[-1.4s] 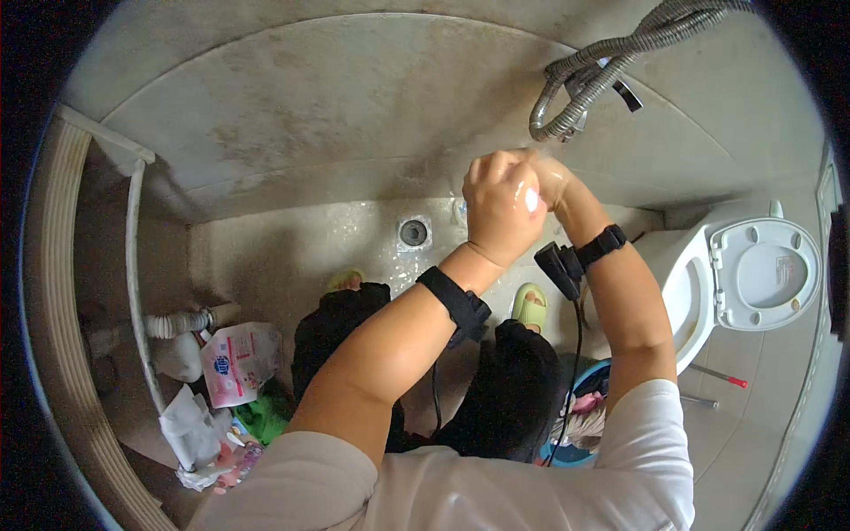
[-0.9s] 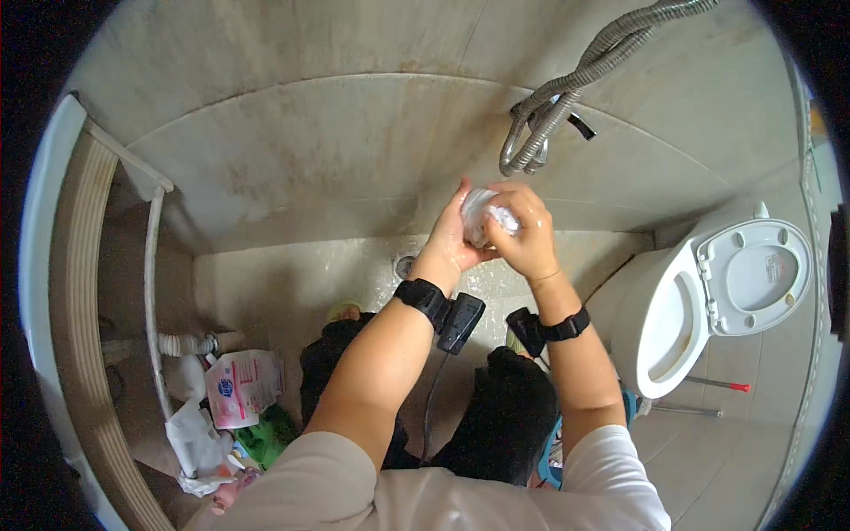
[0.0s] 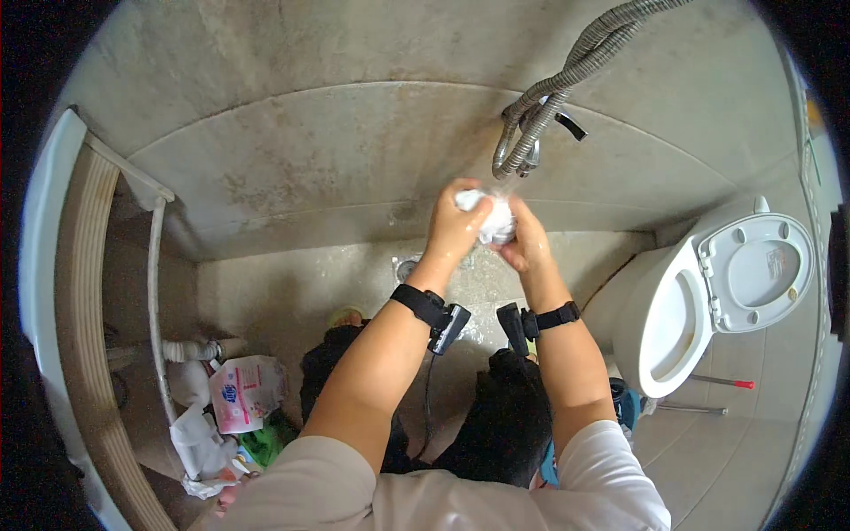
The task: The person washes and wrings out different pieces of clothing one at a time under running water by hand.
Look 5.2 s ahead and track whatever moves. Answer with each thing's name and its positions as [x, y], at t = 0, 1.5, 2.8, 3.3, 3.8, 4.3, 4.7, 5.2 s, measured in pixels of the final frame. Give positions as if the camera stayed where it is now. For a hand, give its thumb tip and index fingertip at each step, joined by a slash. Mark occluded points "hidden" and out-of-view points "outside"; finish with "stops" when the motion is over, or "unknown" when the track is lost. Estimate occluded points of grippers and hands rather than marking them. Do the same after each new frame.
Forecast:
small white cloth: [490, 216] [461, 352] [456, 354] [447, 411] [418, 408] [395, 406] [439, 386] [646, 413]
left hand: [494, 203]/[486, 193] [461, 326]/[477, 332] [458, 334]/[463, 327] [471, 432]/[482, 433] [448, 466]/[453, 463] [427, 453]/[434, 446] [440, 417]/[464, 406] [526, 409]/[519, 400]
right hand: [503, 195]/[489, 195] [498, 316]/[469, 311] [494, 348]/[499, 338] [447, 376]/[435, 382] [401, 410]/[396, 404] [392, 395]/[399, 391] [470, 379]/[450, 371] [650, 411]/[670, 403]

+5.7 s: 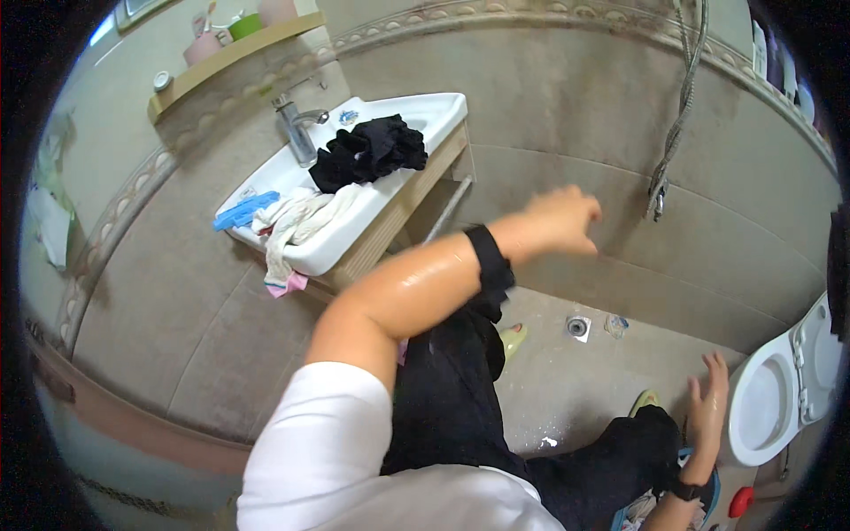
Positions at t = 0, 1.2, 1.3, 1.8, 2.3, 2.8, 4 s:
black garment: [368, 150] [405, 50] [450, 63] [637, 245] [634, 274] [634, 265] [629, 255]
left hand: [587, 248]/[588, 216] outside outside [643, 171]/[643, 173] [613, 230]/[618, 242] [633, 244]/[634, 244] [628, 236]/[632, 240]
right hand: [695, 383]/[708, 358] [595, 348]/[604, 325] [604, 334]/[619, 303] [639, 319]/[679, 268] [671, 289]/[673, 286] [659, 209]/[667, 211] [641, 255]/[659, 252]

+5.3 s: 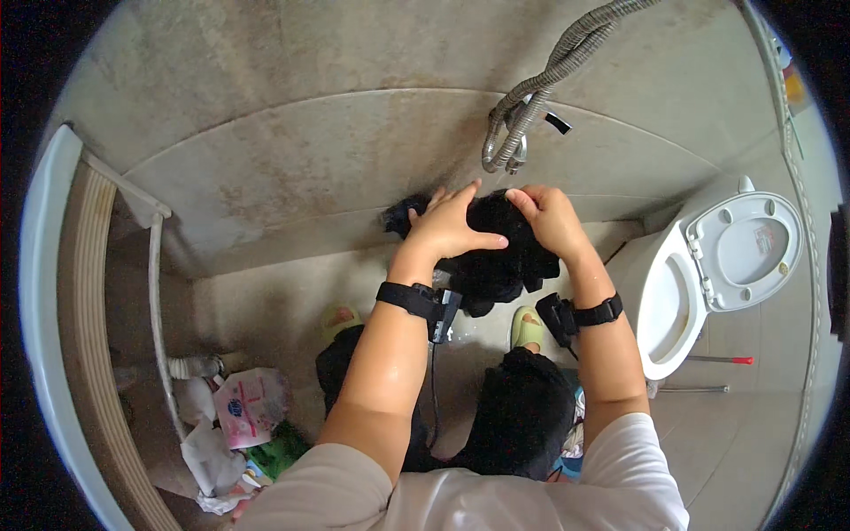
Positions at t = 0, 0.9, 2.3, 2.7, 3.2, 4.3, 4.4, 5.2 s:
black garment: [494, 252] [485, 256] [501, 256] [490, 241] [480, 252] [498, 240] [491, 233] [457, 208]
left hand: [497, 222]/[459, 177] [471, 180]/[485, 189] [491, 178]/[505, 192] [476, 168]/[468, 181] [461, 178]/[486, 183] [483, 186]/[496, 199] [482, 181]/[485, 186] [460, 189]/[480, 187]
right hand: [511, 188]/[517, 197] [480, 179]/[486, 181] [498, 173]/[501, 182] [506, 197]/[510, 188] [465, 189]/[479, 190] [502, 164]/[503, 169] [503, 170]/[498, 172] [458, 213]/[468, 188]

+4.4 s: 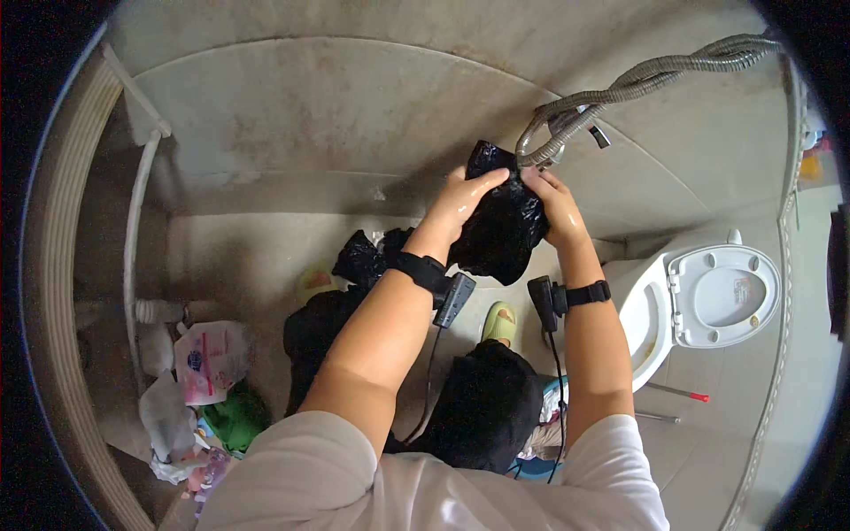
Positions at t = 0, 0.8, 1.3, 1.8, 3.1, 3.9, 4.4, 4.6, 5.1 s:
black garment: [502, 223] [474, 192] [507, 210] [499, 206] [495, 209] [486, 215] [491, 212] [505, 218] [520, 216]
left hand: [507, 171]/[506, 177] [479, 174]/[498, 177] [498, 164]/[502, 173] [489, 179]/[475, 163] [486, 160]/[492, 172] [473, 157]/[486, 172] [456, 149]/[480, 165] [468, 155]/[503, 168] [478, 192]/[480, 206]
right hand: [528, 166]/[521, 167] [478, 197]/[493, 174] [544, 171]/[541, 175] [532, 179]/[524, 176] [517, 175]/[521, 165] [482, 179]/[495, 177] [499, 168]/[508, 160] [503, 183]/[516, 165] [594, 175]/[579, 165]

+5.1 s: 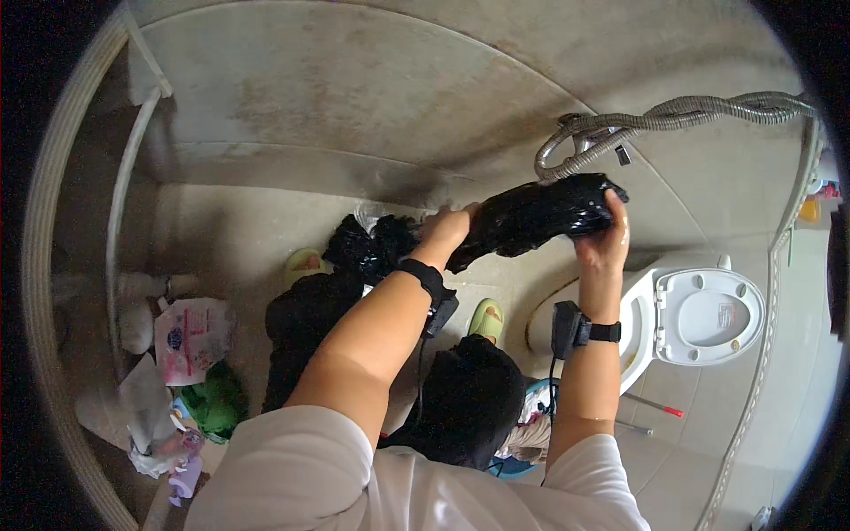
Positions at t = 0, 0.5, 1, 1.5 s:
black garment: [525, 219] [512, 212] [492, 213] [513, 232]
left hand: [484, 190]/[484, 204] [477, 171]/[492, 174] [503, 183]/[484, 170] [505, 210]/[503, 174]
right hand: [605, 190]/[591, 177] [553, 209]/[577, 185] [557, 227]/[542, 210] [541, 200]/[537, 195]

